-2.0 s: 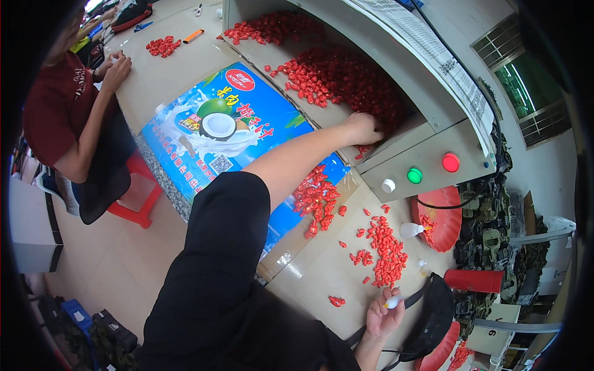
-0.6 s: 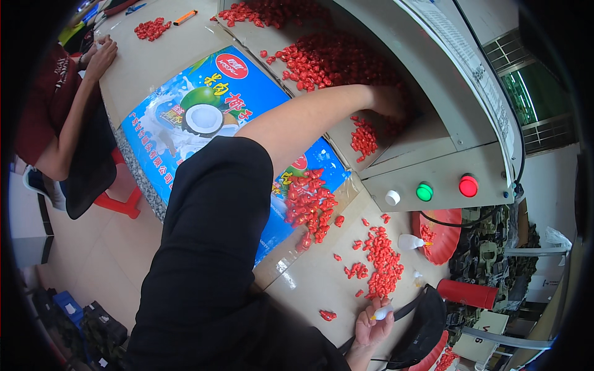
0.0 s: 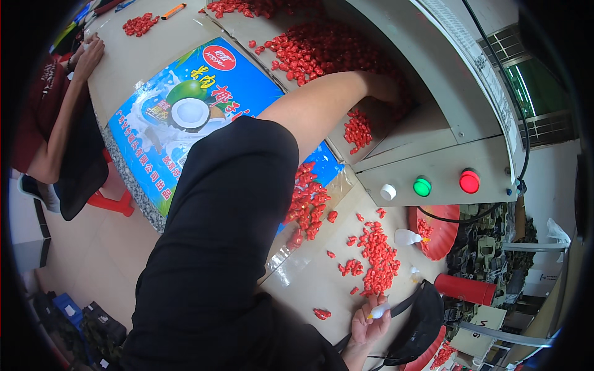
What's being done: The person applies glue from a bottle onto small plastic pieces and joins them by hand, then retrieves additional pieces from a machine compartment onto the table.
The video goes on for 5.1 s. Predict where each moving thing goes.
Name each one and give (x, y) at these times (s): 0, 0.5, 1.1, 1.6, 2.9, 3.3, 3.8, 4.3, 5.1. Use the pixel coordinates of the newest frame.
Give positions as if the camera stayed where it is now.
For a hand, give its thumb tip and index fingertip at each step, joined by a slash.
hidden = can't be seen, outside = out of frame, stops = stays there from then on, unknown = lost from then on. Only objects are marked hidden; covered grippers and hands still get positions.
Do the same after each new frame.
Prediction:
large heap of red plastic pieces: (329, 54) (332, 49) (337, 49) (337, 56) (350, 58) (350, 59) (359, 63) (350, 69) (350, 69)
left hand: (400, 109)/(397, 108) (377, 96)/(379, 95) (368, 104)/(358, 98) (372, 111)/(371, 111) (330, 74)/(339, 51) (323, 76)/(305, 31) (338, 72)/(341, 39) (374, 117)/(385, 101) (355, 154)/(357, 151)

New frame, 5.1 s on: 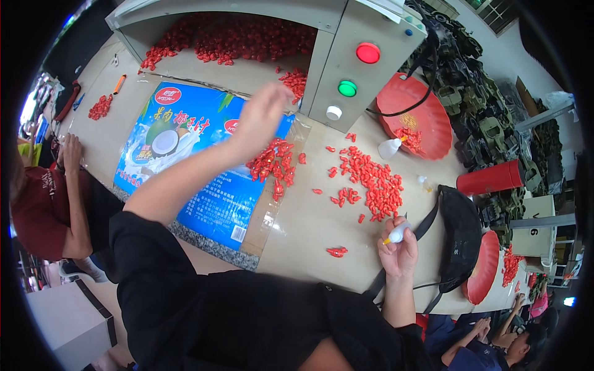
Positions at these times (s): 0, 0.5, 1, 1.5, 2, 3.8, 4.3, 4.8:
white glue bottle with yellow nozzle: (396, 235) (400, 233) (398, 230) (393, 229) (389, 244) (383, 248) stops
red plastic figurine body: (337, 252) (337, 252) (337, 252) (343, 237) (342, 235) hidden hidden (341, 236)
left hand: (286, 101)/(290, 98) (308, 193)/(318, 182) (318, 207)/(324, 194) (339, 244)/(345, 232) (341, 242)/(343, 226) unknown
right hand: (410, 231)/(400, 225) (415, 228)/(403, 222) (412, 227)/(401, 221) (407, 228)/(399, 224) (398, 245)/(395, 234) (380, 252)/(388, 238) stops

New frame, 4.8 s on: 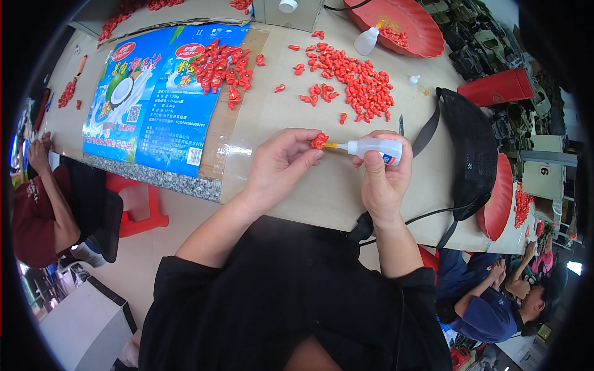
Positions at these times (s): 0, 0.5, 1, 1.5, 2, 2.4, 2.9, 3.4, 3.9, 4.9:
right hand: (371, 154)/(379, 139) (373, 156)/(382, 141) (372, 157)/(381, 142) (367, 159)/(382, 143) (364, 161)/(381, 145) (363, 160)/(381, 144) (394, 140)/(383, 133) (382, 148)/(379, 138) (376, 151)/(379, 139) (377, 153)/(381, 140)

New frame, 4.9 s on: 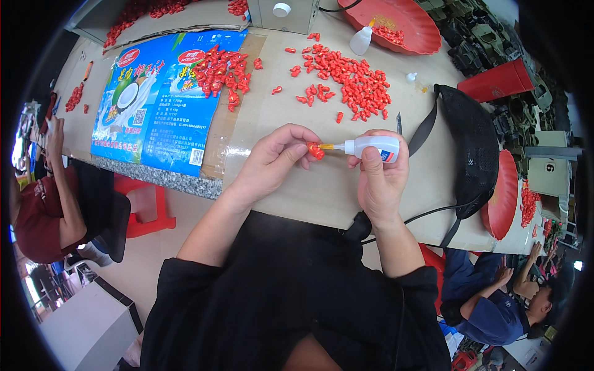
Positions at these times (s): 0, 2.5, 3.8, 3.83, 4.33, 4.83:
white glue bottle with yellow nozzle: (372, 147) (370, 148) (387, 132) (387, 132) (374, 122) (363, 117)
left hand: (308, 148)/(317, 142) (303, 146)/(309, 133) (300, 143)/(309, 132) (300, 143)/(309, 132) (298, 144)/(308, 134) (303, 149)/(313, 138)
right hand: (370, 149)/(375, 137) (366, 148)/(374, 137) (389, 136)/(390, 119) (388, 137)/(389, 119) (345, 129)/(363, 121) (350, 124)/(363, 124)

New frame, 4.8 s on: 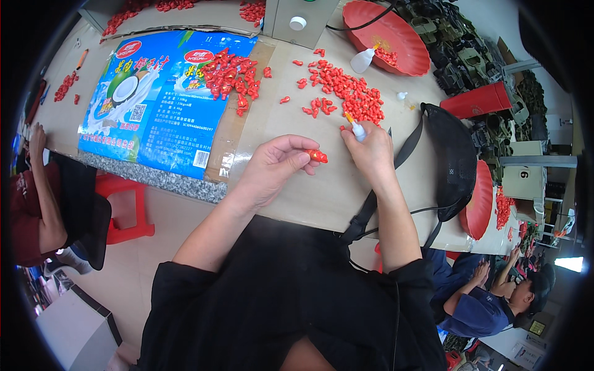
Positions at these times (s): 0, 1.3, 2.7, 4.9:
white glue bottle with yellow nozzle: (357, 131) (364, 161) (358, 165) (349, 166)
small red plastic piece: (343, 129) (340, 152) (328, 165) (323, 165)
left hand: (309, 157)/(317, 148) (313, 159)/(321, 152) (314, 164)/(322, 157) (314, 169)/(317, 160)
right hand: (345, 136)/(356, 136) (349, 154)/(345, 150) (331, 166)/(334, 169) (327, 169)/(329, 171)

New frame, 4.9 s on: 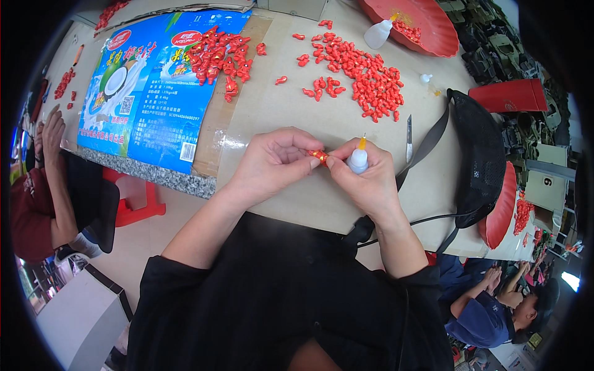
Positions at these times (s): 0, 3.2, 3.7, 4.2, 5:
small red plastic piece: (326, 158) (326, 157) (328, 150) (327, 146) (324, 146)
left hand: (316, 161)/(321, 150) (316, 163)/(321, 151) (316, 158)/(321, 146) (313, 155)/(318, 137) (314, 158)/(319, 141)
right hand: (332, 162)/(334, 164) (331, 161)/(335, 162) (332, 154)/(335, 151) (332, 152)/(336, 142) (328, 156)/(327, 150)

